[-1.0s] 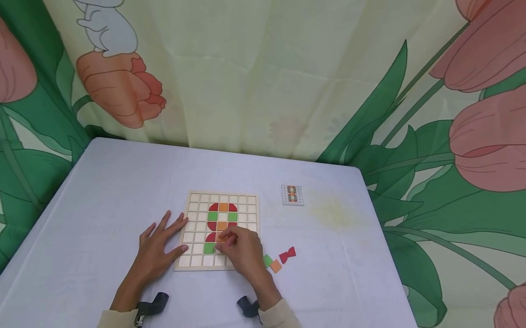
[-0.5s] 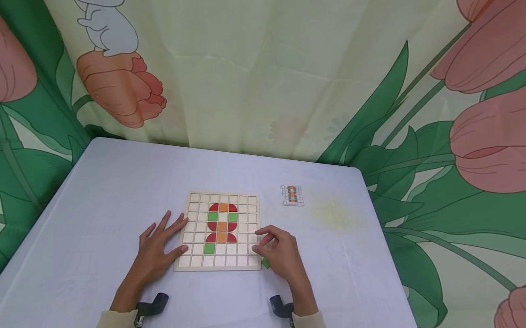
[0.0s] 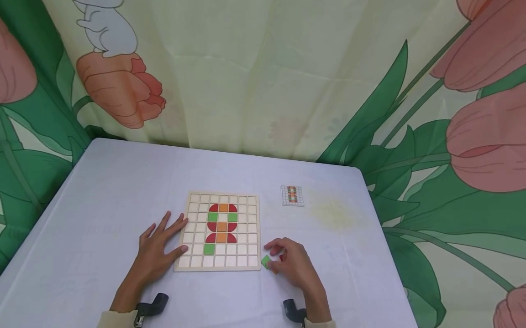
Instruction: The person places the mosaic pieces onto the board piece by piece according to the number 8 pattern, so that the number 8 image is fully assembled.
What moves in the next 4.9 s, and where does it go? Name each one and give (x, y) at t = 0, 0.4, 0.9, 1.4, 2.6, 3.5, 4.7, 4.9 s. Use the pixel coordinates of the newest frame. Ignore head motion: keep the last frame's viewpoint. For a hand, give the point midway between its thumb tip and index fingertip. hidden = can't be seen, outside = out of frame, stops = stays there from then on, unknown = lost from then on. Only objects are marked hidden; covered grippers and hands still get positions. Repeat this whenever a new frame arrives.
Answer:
green square tile: (265, 261) (267, 262) (265, 259) (246, 260) (231, 249) stops
right hand: (269, 259) (269, 265) (269, 261) (251, 259) (235, 249) (276, 244) (293, 256) (292, 254)

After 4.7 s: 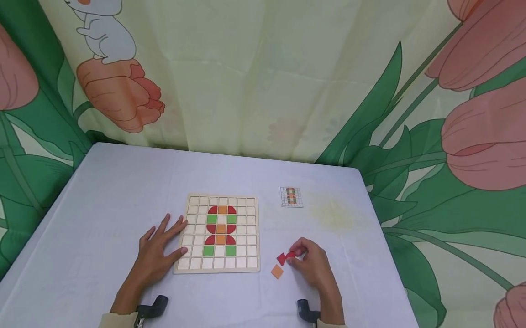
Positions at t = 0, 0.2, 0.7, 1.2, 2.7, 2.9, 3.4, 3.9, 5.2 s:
red quarter-circle tile: (291, 254) (294, 254) (266, 252) (242, 255) (218, 258) (218, 257) (222, 255) (219, 258) (218, 260)
right hand: (292, 256) (292, 255) (265, 253) (245, 257) (221, 263) (219, 261) (218, 257) (217, 260) (216, 264)

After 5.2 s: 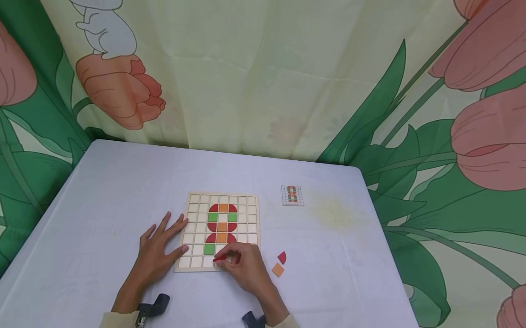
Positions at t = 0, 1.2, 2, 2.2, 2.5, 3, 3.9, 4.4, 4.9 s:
red quarter-circle tile: (219, 259) (209, 261) stops
orange square tile: (278, 270) (278, 270) hidden hidden hidden (278, 269) (268, 266) (260, 260) (237, 259)
right hand: (217, 262) (211, 261) (240, 251) (254, 249) (270, 253) (279, 270) (270, 269) (263, 261) (238, 259)

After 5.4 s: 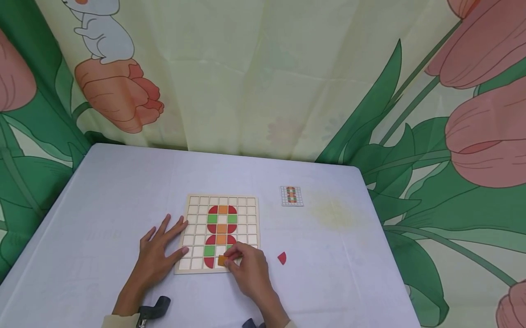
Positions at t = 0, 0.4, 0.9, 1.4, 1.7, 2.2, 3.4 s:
right hand: (226, 260) (224, 263) (239, 260) (278, 254) (283, 255) (284, 258) unknown

